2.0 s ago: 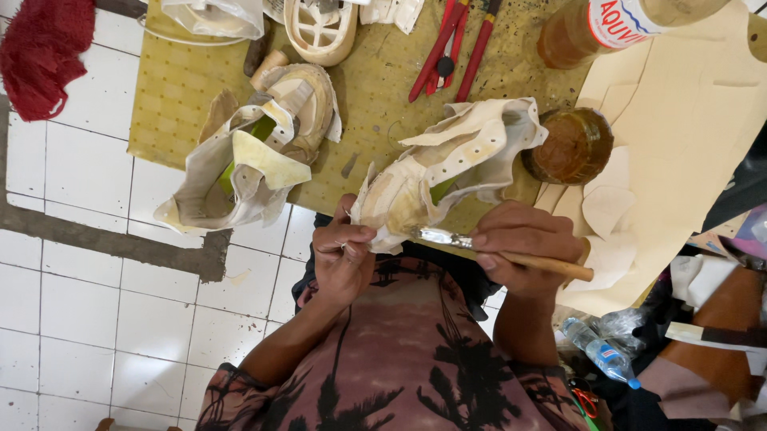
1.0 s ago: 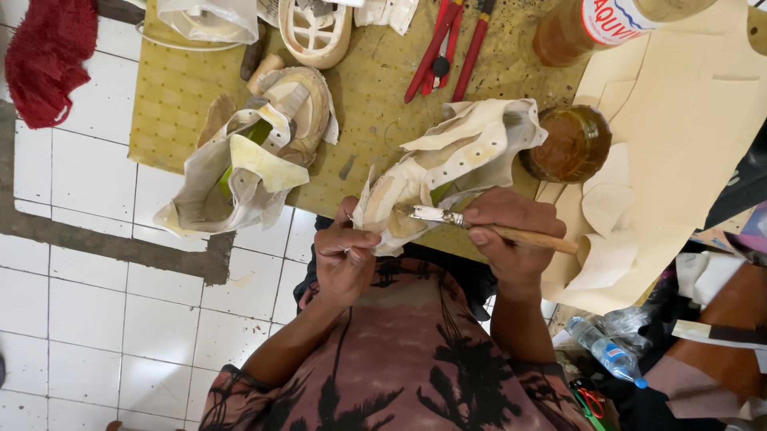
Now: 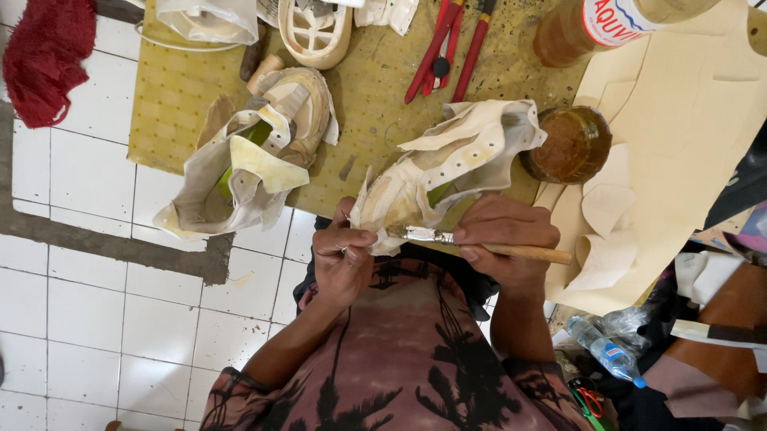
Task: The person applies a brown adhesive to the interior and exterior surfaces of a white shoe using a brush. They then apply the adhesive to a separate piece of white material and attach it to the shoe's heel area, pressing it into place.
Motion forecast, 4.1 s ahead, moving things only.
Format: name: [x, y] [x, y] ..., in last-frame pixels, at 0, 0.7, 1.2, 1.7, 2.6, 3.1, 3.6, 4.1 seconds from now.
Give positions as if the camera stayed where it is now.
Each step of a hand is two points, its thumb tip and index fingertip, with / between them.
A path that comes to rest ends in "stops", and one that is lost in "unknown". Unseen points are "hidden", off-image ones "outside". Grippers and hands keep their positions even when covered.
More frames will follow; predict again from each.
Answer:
wooden-handled glue brush: [482, 244] [487, 255] [492, 249] [489, 254] [629, 241] [618, 188] [616, 199] [638, 191]
white shoe with green insole: [447, 170] [448, 168] [448, 169] [447, 171] [461, 150] [455, 151] [453, 148] [451, 146]
left hand: [353, 254]/[374, 248] [357, 257]/[377, 248] [358, 256]/[376, 245] [358, 258]/[377, 247] [405, 266]/[398, 228] [380, 192]/[441, 185] [401, 196]/[435, 188] [417, 210]/[419, 199]
right hand: [456, 253]/[459, 247] [462, 251]/[469, 243] [468, 255]/[471, 244] [461, 260]/[467, 256] [643, 242]/[626, 236] [605, 182]/[607, 183] [612, 182]/[604, 191] [656, 183]/[624, 196]

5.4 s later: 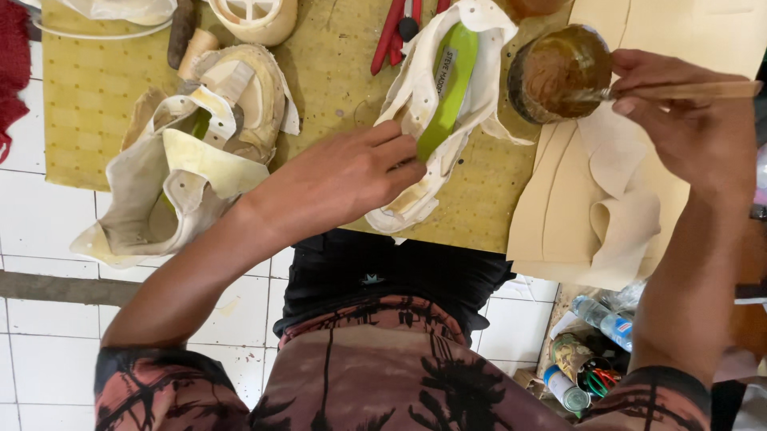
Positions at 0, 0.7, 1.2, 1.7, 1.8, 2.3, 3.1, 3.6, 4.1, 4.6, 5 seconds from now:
wooden-handled glue brush: [657, 92] [680, 127] [589, 211] [475, 219] [480, 215] [462, 225] [448, 223] [466, 222] [470, 217] [455, 231] [450, 229]
left hand: [379, 181]/[403, 179] [423, 163]/[401, 159] [423, 163]/[407, 156] [428, 161]/[415, 157] [428, 161]/[414, 157] [427, 161]/[411, 156] [426, 158]/[408, 156] [389, 159]/[406, 142] [389, 172]/[401, 146] [388, 163]/[393, 150] [391, 161]/[395, 148]
right hand: [615, 105]/[624, 93] [693, 105]/[685, 136] [585, 216]/[577, 210] [445, 216]/[448, 214] [452, 209]/[458, 206] [429, 216]/[430, 218] [422, 214]/[427, 215] [438, 213]/[445, 210] [442, 210]/[448, 202] [429, 221]/[434, 222] [425, 220]/[429, 222]

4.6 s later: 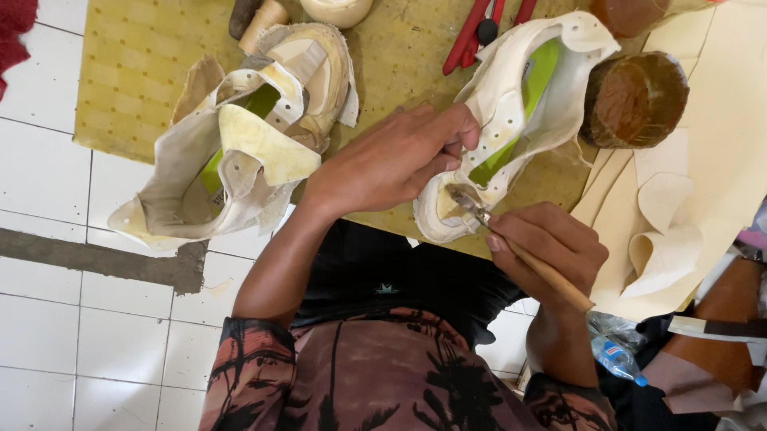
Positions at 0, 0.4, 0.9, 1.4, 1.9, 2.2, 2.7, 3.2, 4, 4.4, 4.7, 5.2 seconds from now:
wooden-handled glue brush: [519, 248] [515, 246] [523, 252] [528, 246] [535, 243] [532, 240] [548, 245] [537, 233] [562, 234] [568, 221] [567, 219] [556, 218]
left hand: [455, 167]/[467, 155] [458, 166]/[469, 154] [463, 168]/[472, 156] [462, 169]/[473, 155] [459, 169]/[470, 157] [459, 171]/[471, 158] [460, 171]/[469, 158] [458, 171]/[470, 160] [456, 172]/[464, 161] [456, 171]/[460, 161] [464, 162]/[458, 173] [463, 220]/[470, 211]
right hand: [491, 233]/[496, 235] [488, 232]/[491, 235] [496, 232]/[502, 236] [502, 229]/[510, 229] [497, 233]/[501, 230] [497, 233]/[501, 229] [505, 243]/[513, 241] [503, 235]/[505, 230] [525, 228]/[532, 234] [531, 222]/[532, 216] [529, 223]/[530, 220] [523, 221]/[523, 212]

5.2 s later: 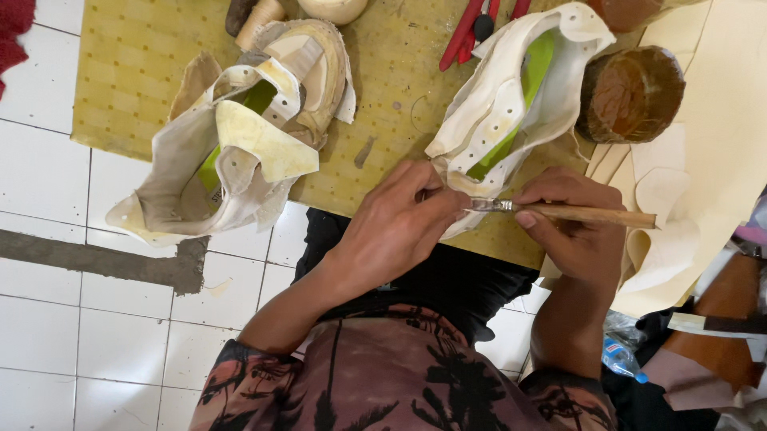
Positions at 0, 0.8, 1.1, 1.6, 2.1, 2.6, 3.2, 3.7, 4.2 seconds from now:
wooden-handled glue brush: [554, 212] [533, 215] [530, 218] [534, 227] [539, 220] [547, 222] [538, 185] [524, 175] [515, 185]
left hand: [461, 214]/[468, 206] [422, 246]/[432, 246] [423, 244]/[431, 247] [422, 247]/[427, 245] [423, 247]/[428, 245] [421, 247]/[425, 244] [394, 235]/[403, 233] [391, 229]/[399, 229] [389, 228]/[397, 228]
right hand: [520, 215]/[521, 207] [499, 220]/[502, 214] [493, 227]/[495, 219] [500, 235]/[502, 231] [505, 233]/[505, 219] [510, 230]/[510, 225] [503, 211]/[492, 190] [494, 202]/[478, 184] [488, 217]/[468, 200]

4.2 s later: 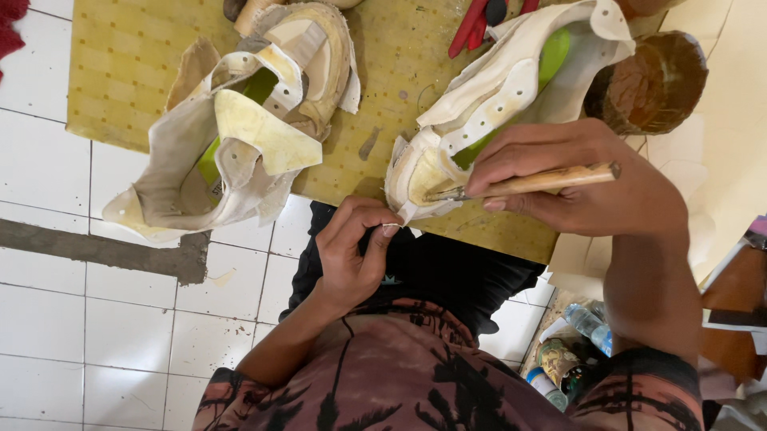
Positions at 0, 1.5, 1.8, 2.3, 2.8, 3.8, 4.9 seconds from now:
wooden-handled glue brush: [521, 184] [539, 203] [531, 206] [526, 211] [507, 207] [547, 203] [704, 254]
left hand: [390, 227]/[398, 227] [391, 227]/[400, 227] [394, 228]/[399, 229] [399, 233]/[406, 233] [400, 235]/[406, 233] [397, 231]/[404, 232] [435, 229]/[387, 158]
right hand: [492, 217]/[472, 200] [491, 213]/[491, 197] [490, 207]/[492, 202] [488, 198]/[492, 199] [469, 209]/[473, 204] [510, 212]/[507, 199] [657, 261]/[693, 258]

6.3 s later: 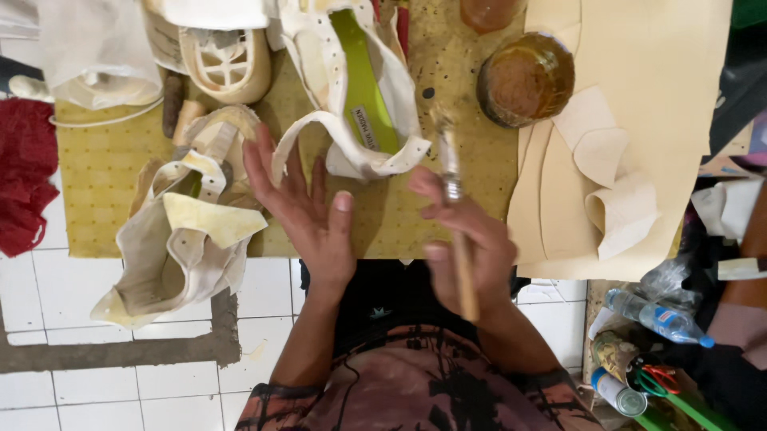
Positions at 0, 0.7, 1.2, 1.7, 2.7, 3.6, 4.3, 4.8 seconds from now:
wooden-handled glue brush: [455, 213] [654, 169] [649, 152] [597, 191] [562, 110] [597, 145] [527, 165] [533, 156]
white shoe with green insole: [354, 84] [320, 92] [308, 92] stops
small white triangular piece of material: [598, 156] [598, 156] [602, 149] [494, 163] [450, 181] stops
left hand: [346, 199]/[251, 151] [325, 191]/[328, 196] [334, 197]/[294, 174] [447, 242]/[443, 208] [471, 255]/[458, 200] [451, 252]/[437, 213] [450, 245]/[439, 211] [442, 234]/[438, 213]
right hand: [427, 248]/[422, 219] [600, 183]/[603, 175] [598, 175]/[611, 170] [512, 190]/[530, 218] [554, 81]/[575, 138] [632, 117]/[585, 143] [503, 166]/[500, 175] [507, 159]/[500, 163]

